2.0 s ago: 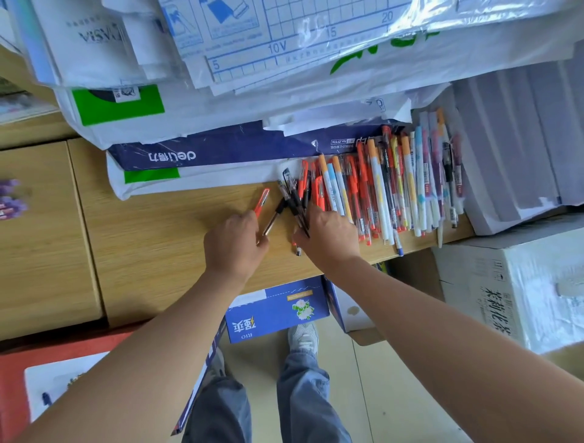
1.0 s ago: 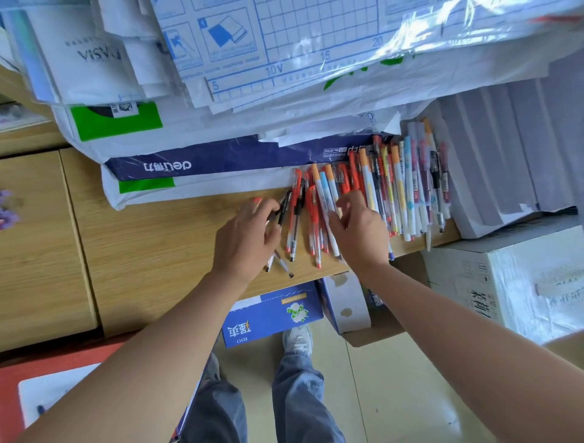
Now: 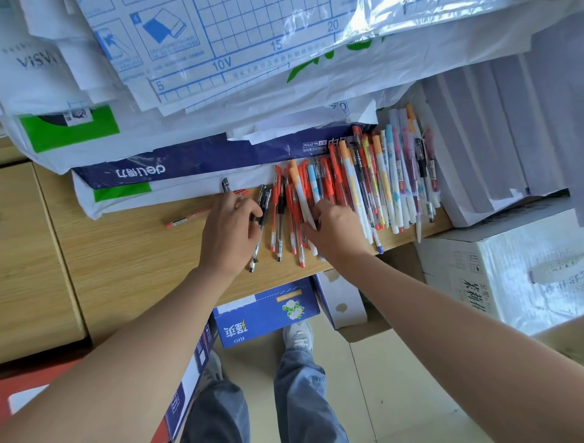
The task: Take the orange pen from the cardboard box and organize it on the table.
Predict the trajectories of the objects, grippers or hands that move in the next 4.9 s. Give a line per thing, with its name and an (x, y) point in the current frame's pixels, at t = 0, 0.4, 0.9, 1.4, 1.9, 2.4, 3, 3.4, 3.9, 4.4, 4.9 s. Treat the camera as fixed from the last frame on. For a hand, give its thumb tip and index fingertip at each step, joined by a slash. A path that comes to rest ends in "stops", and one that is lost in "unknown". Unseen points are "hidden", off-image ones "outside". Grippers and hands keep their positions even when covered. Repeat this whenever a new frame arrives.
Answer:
black gel pen: (228, 196) (235, 208) stops
bunch of orange-capped white pens: (303, 201) (290, 211) (306, 219) (308, 221) (337, 213) (337, 210) (334, 212) (326, 211) (165, 230) outside outside
left hand: (253, 220)/(257, 212) (305, 197)/(301, 211) (298, 189)/(301, 198) (302, 194)/(304, 203) (324, 185)/(332, 193) (328, 180)/(327, 195) (326, 185)/(324, 197) (312, 185)/(320, 193) (191, 206)/(194, 220) outside outside
right hand: (306, 221)/(318, 222) (299, 237)/(311, 238) (349, 203)/(370, 203) (357, 201)/(366, 207) (332, 221)/(343, 227) (388, 187)/(401, 186) (389, 191)/(397, 189) (334, 211)/(334, 217) (206, 254)/(214, 247) outside outside

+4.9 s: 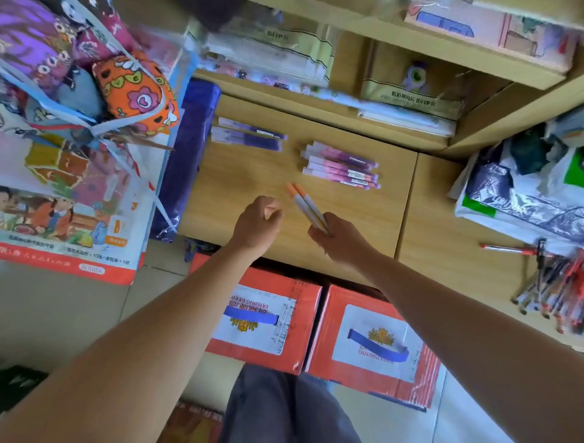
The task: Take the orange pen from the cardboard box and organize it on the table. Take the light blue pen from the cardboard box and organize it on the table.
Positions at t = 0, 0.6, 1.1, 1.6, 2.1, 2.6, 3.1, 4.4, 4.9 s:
bunch of orange-capped white pens: (310, 210) (244, 189) (235, 196) (208, 174) (205, 169) (209, 191) hidden hidden hidden
left hand: (281, 210)/(278, 204) (209, 213)/(214, 195) (228, 200)/(225, 178) (216, 205)/(221, 172) (204, 207)/(215, 184) (274, 232)/(274, 203) (449, 288)/(457, 259) (548, 289)/(553, 283) outside
right hand: (309, 229)/(320, 234) (247, 205)/(260, 197) (255, 203)/(259, 198) (252, 197)/(243, 190) (255, 218)/(255, 180) (374, 262)/(378, 239) (490, 294)/(483, 278) outside outside

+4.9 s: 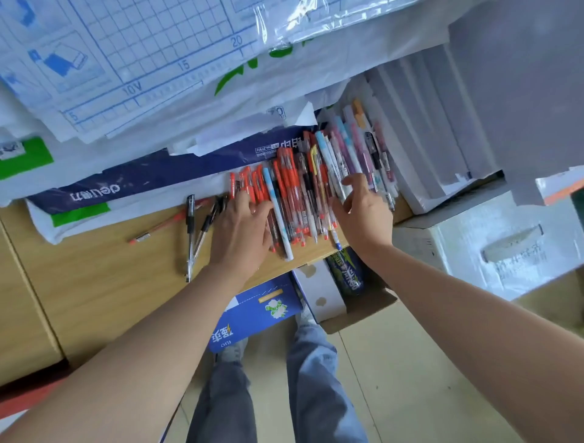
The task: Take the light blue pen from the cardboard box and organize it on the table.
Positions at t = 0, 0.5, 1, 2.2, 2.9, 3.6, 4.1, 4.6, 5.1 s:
bunch of light blue pens: (277, 212) (278, 211) (291, 195) (308, 189) (303, 193) (299, 199) (157, 265) outside outside
left hand: (263, 225)/(268, 198) (282, 200)/(264, 206) (297, 190)/(294, 196) (313, 173)/(312, 184) (309, 178)/(310, 186) (294, 183)/(296, 184) (152, 239)/(161, 245) outside outside
right hand: (336, 194)/(345, 182) (353, 191)/(361, 189) (334, 207)/(333, 197) (359, 172)/(372, 169) (357, 173)/(368, 170) (307, 204)/(311, 210) (149, 272)/(160, 278) outside outside

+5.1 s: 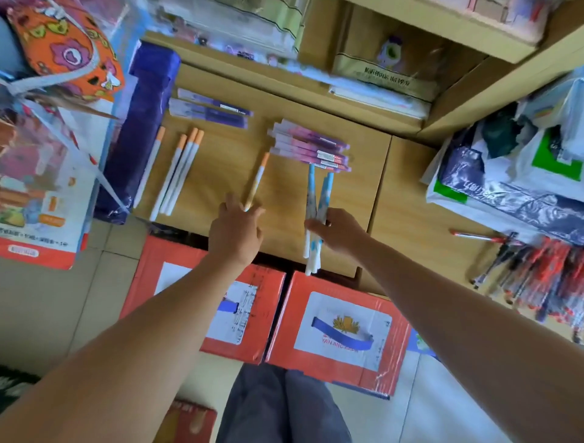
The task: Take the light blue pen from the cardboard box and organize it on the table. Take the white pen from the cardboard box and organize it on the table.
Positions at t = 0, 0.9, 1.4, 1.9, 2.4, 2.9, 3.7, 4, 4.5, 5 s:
red gel pen: (479, 237) (479, 237) (479, 237) (479, 237) (479, 237) (479, 237) (479, 237) (493, 239) (491, 246) (489, 254)
bunch of orange-capped white pens: (178, 174) (165, 159) (162, 166) stops
orange-capped white pen: (255, 187) (180, 151) stops
bunch of light blue pens: (316, 219) (241, 186) (235, 184) (245, 186) (221, 182) stops
left hand: (255, 225)/(259, 205) (177, 192)/(174, 175) (204, 185)/(202, 170) (226, 196)/(217, 165) (214, 190)/(204, 167) (275, 207)/(285, 201) (454, 266)/(448, 245) (489, 268)/(491, 237) (520, 274)/(523, 264) outside
right hand: (307, 218)/(312, 226) (234, 186)/(243, 191) (229, 184)/(247, 178) (252, 192)/(257, 180) (238, 190)/(237, 179) (338, 227)/(330, 217) (519, 283)/(507, 270) (531, 298)/(526, 282) (578, 311)/(570, 299) outside

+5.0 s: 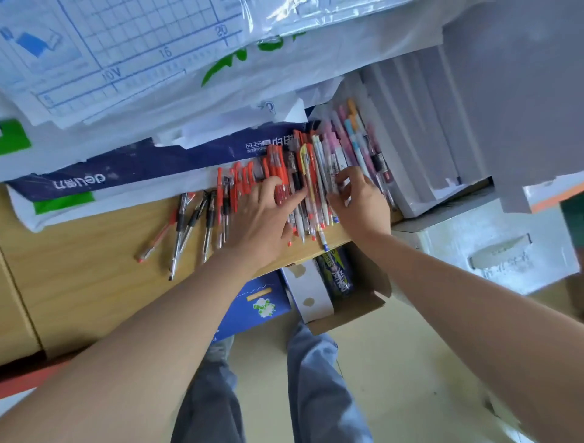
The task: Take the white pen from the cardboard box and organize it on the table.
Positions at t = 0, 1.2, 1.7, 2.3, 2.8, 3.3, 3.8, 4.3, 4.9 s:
pair of slim white pens: (322, 178) (316, 173) (318, 178) (304, 195) (292, 201) (237, 211) (46, 302) outside outside
left hand: (286, 219)/(304, 180) (296, 190)/(300, 175) (322, 160)/(316, 172) (294, 163)/(299, 176) (284, 171)/(292, 176) (224, 181)/(238, 179) outside/(24, 294) outside outside
right hand: (333, 193)/(341, 180) (318, 190)/(330, 185) (320, 195)/(332, 198) (368, 172)/(373, 172) (341, 169)/(345, 165) (240, 206)/(233, 216) (44, 303)/(48, 314) outside outside

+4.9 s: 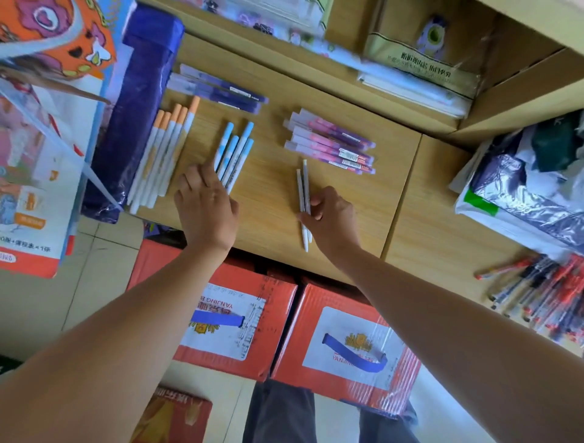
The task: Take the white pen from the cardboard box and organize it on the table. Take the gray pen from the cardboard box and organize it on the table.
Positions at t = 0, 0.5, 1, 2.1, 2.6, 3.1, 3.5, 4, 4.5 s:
bunch of light blue pens: (227, 164) (223, 162) (222, 175) hidden hidden hidden hidden hidden hidden
pair of slim white pens: (305, 206) (265, 193) (275, 161) hidden hidden hidden hidden hidden hidden
left hand: (225, 198)/(207, 166) (220, 191)/(200, 164) (295, 210)/(309, 201) outside outside outside outside outside outside
right hand: (299, 214)/(313, 203) (253, 200)/(273, 194) (342, 214)/(339, 211) outside outside outside outside outside outside

